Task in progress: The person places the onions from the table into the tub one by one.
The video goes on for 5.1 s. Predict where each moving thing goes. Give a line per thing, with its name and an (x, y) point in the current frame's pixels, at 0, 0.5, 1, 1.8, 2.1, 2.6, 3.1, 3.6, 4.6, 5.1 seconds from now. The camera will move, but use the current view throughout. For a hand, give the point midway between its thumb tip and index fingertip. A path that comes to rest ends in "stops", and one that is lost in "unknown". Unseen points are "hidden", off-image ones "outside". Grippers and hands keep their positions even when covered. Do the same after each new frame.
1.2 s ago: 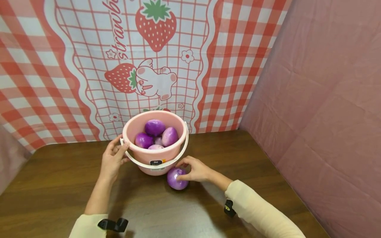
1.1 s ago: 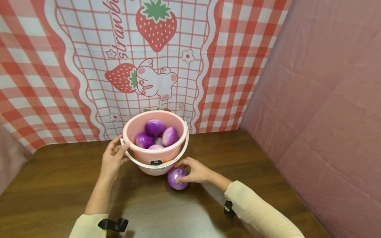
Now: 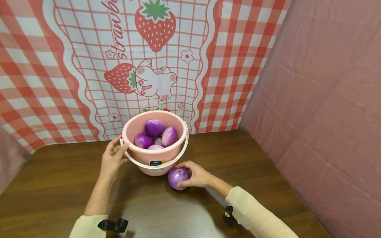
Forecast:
light purple onion: (178, 178) (184, 172) (192, 164) (197, 153) (198, 150) (200, 144) (200, 140) (198, 136) (193, 127) (187, 123)
right hand: (181, 176) (187, 169) (194, 162) (199, 151) (201, 148) (203, 142) (203, 137) (201, 133) (195, 123) (191, 120)

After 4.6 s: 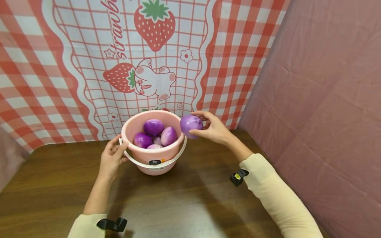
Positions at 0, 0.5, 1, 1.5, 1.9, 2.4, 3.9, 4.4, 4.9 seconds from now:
light purple onion: (192, 126) (186, 123) (180, 122) (175, 122) (171, 122) (164, 122) (150, 126) (148, 127) (147, 128)
right hand: (194, 123) (190, 119) (183, 119) (178, 118) (174, 118) (166, 120) (152, 123) (149, 124) (148, 125)

